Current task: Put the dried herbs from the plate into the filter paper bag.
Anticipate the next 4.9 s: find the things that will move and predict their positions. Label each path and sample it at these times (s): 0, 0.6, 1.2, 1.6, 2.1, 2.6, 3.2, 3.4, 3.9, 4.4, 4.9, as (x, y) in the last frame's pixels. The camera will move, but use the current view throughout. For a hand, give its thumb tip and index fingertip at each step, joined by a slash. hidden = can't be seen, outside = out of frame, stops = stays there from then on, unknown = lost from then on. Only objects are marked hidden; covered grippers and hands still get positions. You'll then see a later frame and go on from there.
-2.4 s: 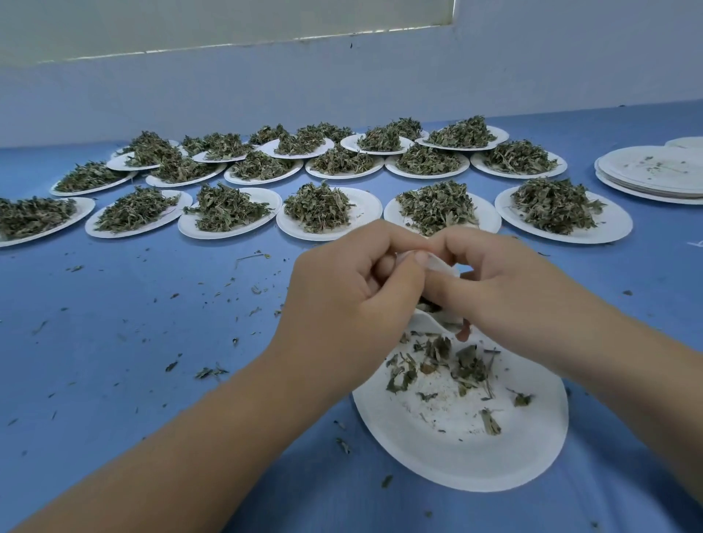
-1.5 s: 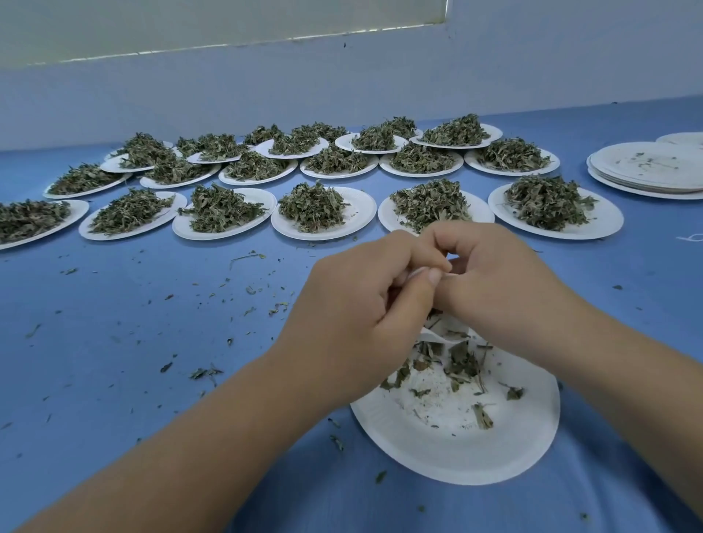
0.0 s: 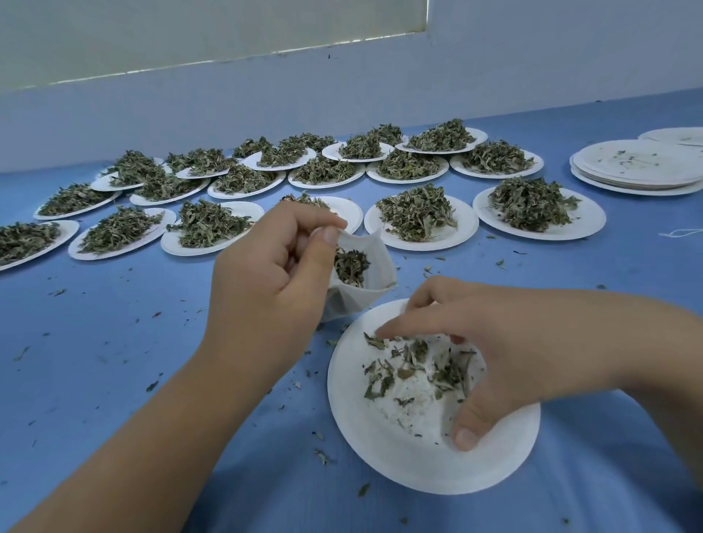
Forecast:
filter paper bag with herbs: (358, 275) (360, 276) (350, 268) (360, 275) (379, 286) (375, 286) (369, 277) (370, 282) (337, 264) (345, 271) (347, 274)
loose dried herb leaves: (423, 366) (428, 366) (426, 361) (434, 360) (389, 288) (379, 292) (364, 272) (366, 271) (333, 256) (341, 263) (343, 267)
left hand: (329, 228)/(349, 226) (331, 232)/(348, 230) (319, 222)/(338, 221) (331, 230)/(349, 226) (366, 253)/(380, 256) (365, 252)/(382, 257) (356, 244)/(373, 250) (357, 247)/(375, 248) (306, 214)/(328, 215) (317, 226)/(339, 222) (319, 225)/(341, 224)
right hand: (450, 457)/(369, 337) (434, 418)/(377, 357) (415, 375)/(393, 370) (426, 368)/(409, 374) (388, 295)/(382, 281) (387, 286)/(390, 285) (420, 303)/(355, 307) (410, 297)/(354, 305) (445, 355)/(421, 344) (485, 422)/(436, 341) (458, 365)/(461, 359)

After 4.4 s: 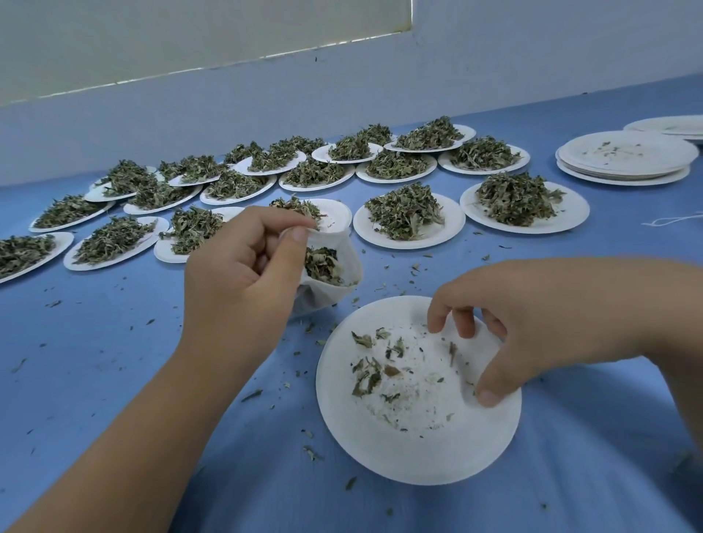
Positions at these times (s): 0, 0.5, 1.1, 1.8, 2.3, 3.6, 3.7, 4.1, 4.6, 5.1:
filter paper bag with herbs: (326, 273) (329, 275) (331, 276) (332, 277) (334, 277) (351, 283) (361, 287) (365, 289) (339, 276) (343, 277)
loose dried herb leaves: (322, 265) (323, 268) (326, 271) (325, 273) (327, 274) (341, 279) (354, 285) (361, 291) (333, 274) (335, 276)
left hand: (298, 229)/(318, 225) (300, 229)/(320, 227) (304, 231)/(324, 227) (305, 231)/(325, 228) (309, 235)/(327, 231) (326, 240)/(344, 237) (340, 247)/(357, 247) (344, 249)/(360, 250) (309, 231)/(328, 232) (316, 234)/(333, 238)
right hand: (466, 415)/(419, 338) (443, 360)/(445, 354) (442, 356)/(442, 357) (379, 364)/(377, 369) (338, 404)/(354, 337) (380, 320)/(380, 312) (375, 304)/(375, 299) (361, 278)/(367, 272) (388, 375)/(377, 368) (374, 385)/(356, 350)

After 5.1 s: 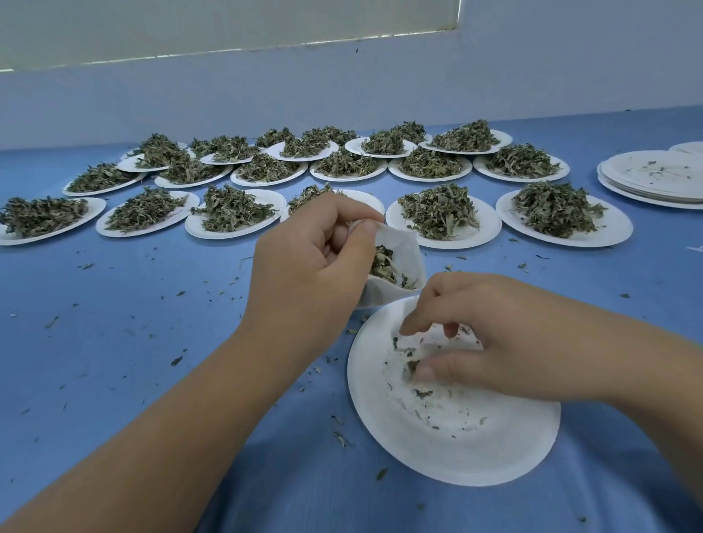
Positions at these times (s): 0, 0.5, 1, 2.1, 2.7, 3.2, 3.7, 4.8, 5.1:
filter paper bag with herbs: (391, 267) (391, 267) (390, 267) (410, 284) (424, 285) (383, 263) (393, 291) (383, 283) (376, 256)
loose dried herb leaves: (383, 265) (383, 265) (384, 265) (407, 285) hidden hidden hidden hidden hidden
left hand: (367, 221)/(388, 227) (366, 220)/(386, 226) (367, 222)/(388, 226) (393, 239)/(411, 242) (406, 249)/(423, 252) (365, 225)/(378, 230) (393, 244)/(394, 253) (377, 237)/(386, 251) (361, 206)/(383, 218)
right hand: (411, 379)/(391, 343) (401, 365)/(378, 354) (402, 357)/(413, 370) (413, 273)/(396, 260) (389, 297)/(378, 279) (350, 256)/(342, 258) (367, 262)/(377, 277) (371, 270)/(333, 275) (345, 233)/(334, 244)

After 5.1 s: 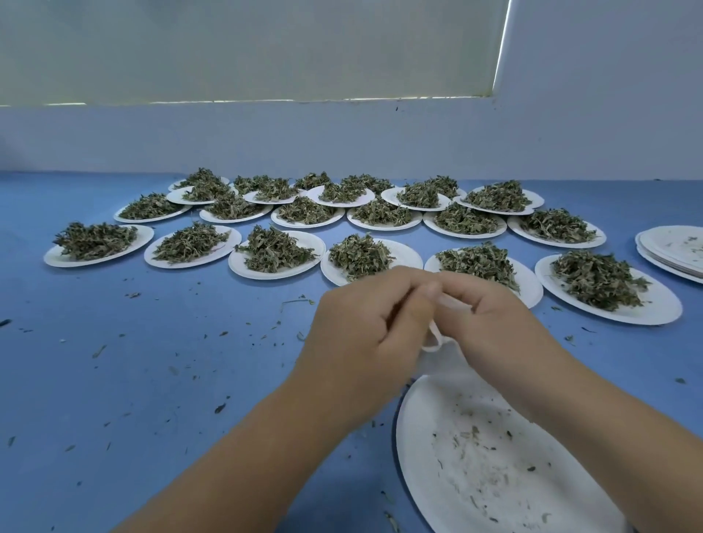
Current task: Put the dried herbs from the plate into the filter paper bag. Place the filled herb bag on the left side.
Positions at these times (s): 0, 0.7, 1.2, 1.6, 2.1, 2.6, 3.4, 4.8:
filter paper bag with herbs: (439, 327) (376, 281) (62, 281) outside outside outside hidden hidden
white paper plate with herb crumbs: (505, 462) (505, 462) (505, 462) (505, 462) (505, 462) (505, 462) (505, 462) outside
left hand: (433, 281)/(448, 291) (396, 333)/(394, 295) (107, 334)/(132, 294) outside outside outside (225, 256)/(228, 273) (538, 321)/(545, 316)
right hand: (406, 299)/(395, 309) (410, 264)/(400, 237) (40, 284)/(96, 206) outside outside outside (277, 272)/(251, 265) outside

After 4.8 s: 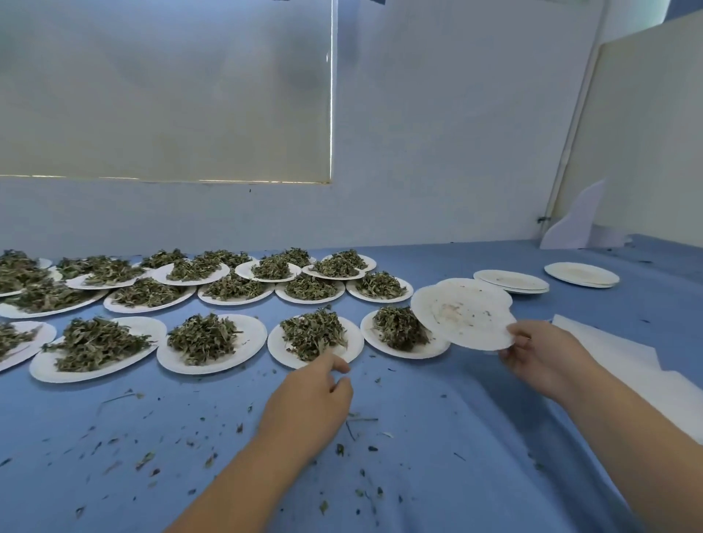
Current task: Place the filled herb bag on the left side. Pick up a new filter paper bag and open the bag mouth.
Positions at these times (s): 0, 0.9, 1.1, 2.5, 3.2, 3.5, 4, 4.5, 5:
white paper plate with herb crumbs: (464, 315) (475, 296) stops
empty filter paper bag with drawstring: (610, 352) (610, 352) (610, 352) (565, 347) (570, 336) (589, 347) (548, 334) (527, 393) (551, 387)
left hand: (345, 373)/(351, 368) (357, 389)/(364, 393) (359, 395)/(366, 399) (355, 397)/(363, 395) (357, 398)/(364, 394) (358, 399)/(365, 396) (362, 398)/(368, 395) (349, 373)/(366, 373) (383, 346)/(386, 350)
right hand: (502, 332)/(499, 331) (528, 303)/(528, 306) (554, 324)/(560, 337) (547, 287)/(544, 297) (594, 274)/(588, 278) (597, 294)/(596, 310) (512, 283)/(505, 291) (466, 354)/(463, 358) (473, 349)/(472, 352)

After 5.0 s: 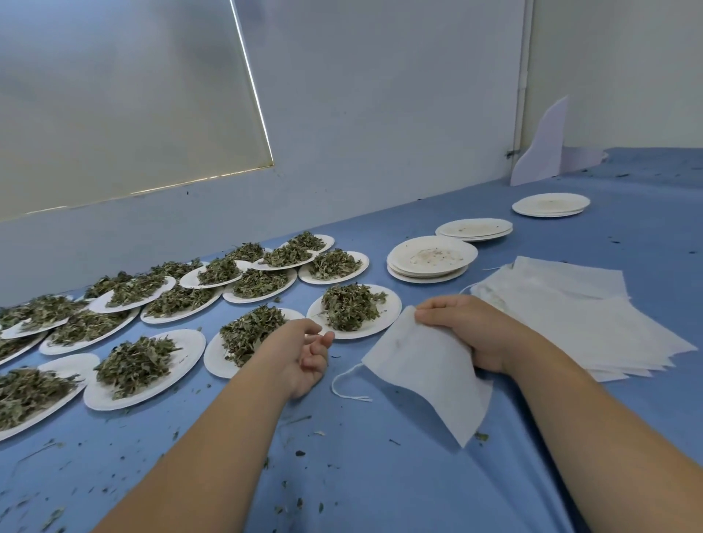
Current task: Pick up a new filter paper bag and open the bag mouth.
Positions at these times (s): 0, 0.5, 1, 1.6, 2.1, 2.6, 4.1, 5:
empty filter paper bag with drawstring: (431, 368) (433, 379) (433, 390) (426, 385) (236, 312) (110, 380) (146, 395) (169, 393)
paper plate heaped with dried herbs: (354, 309) (357, 298) (270, 326) (247, 510) stops
left hand: (324, 333)/(327, 336) (337, 327)/(335, 325) (228, 366)/(207, 373) outside (78, 394)/(82, 414) (72, 346)/(78, 357) (142, 395)/(147, 407) (180, 396)/(155, 407)
right hand: (412, 318)/(410, 321) (407, 326)/(411, 330) (405, 334)/(409, 343) (394, 322)/(392, 332) (242, 237)/(227, 256) (88, 313)/(74, 316) (166, 384)/(162, 394) (199, 376)/(165, 364)

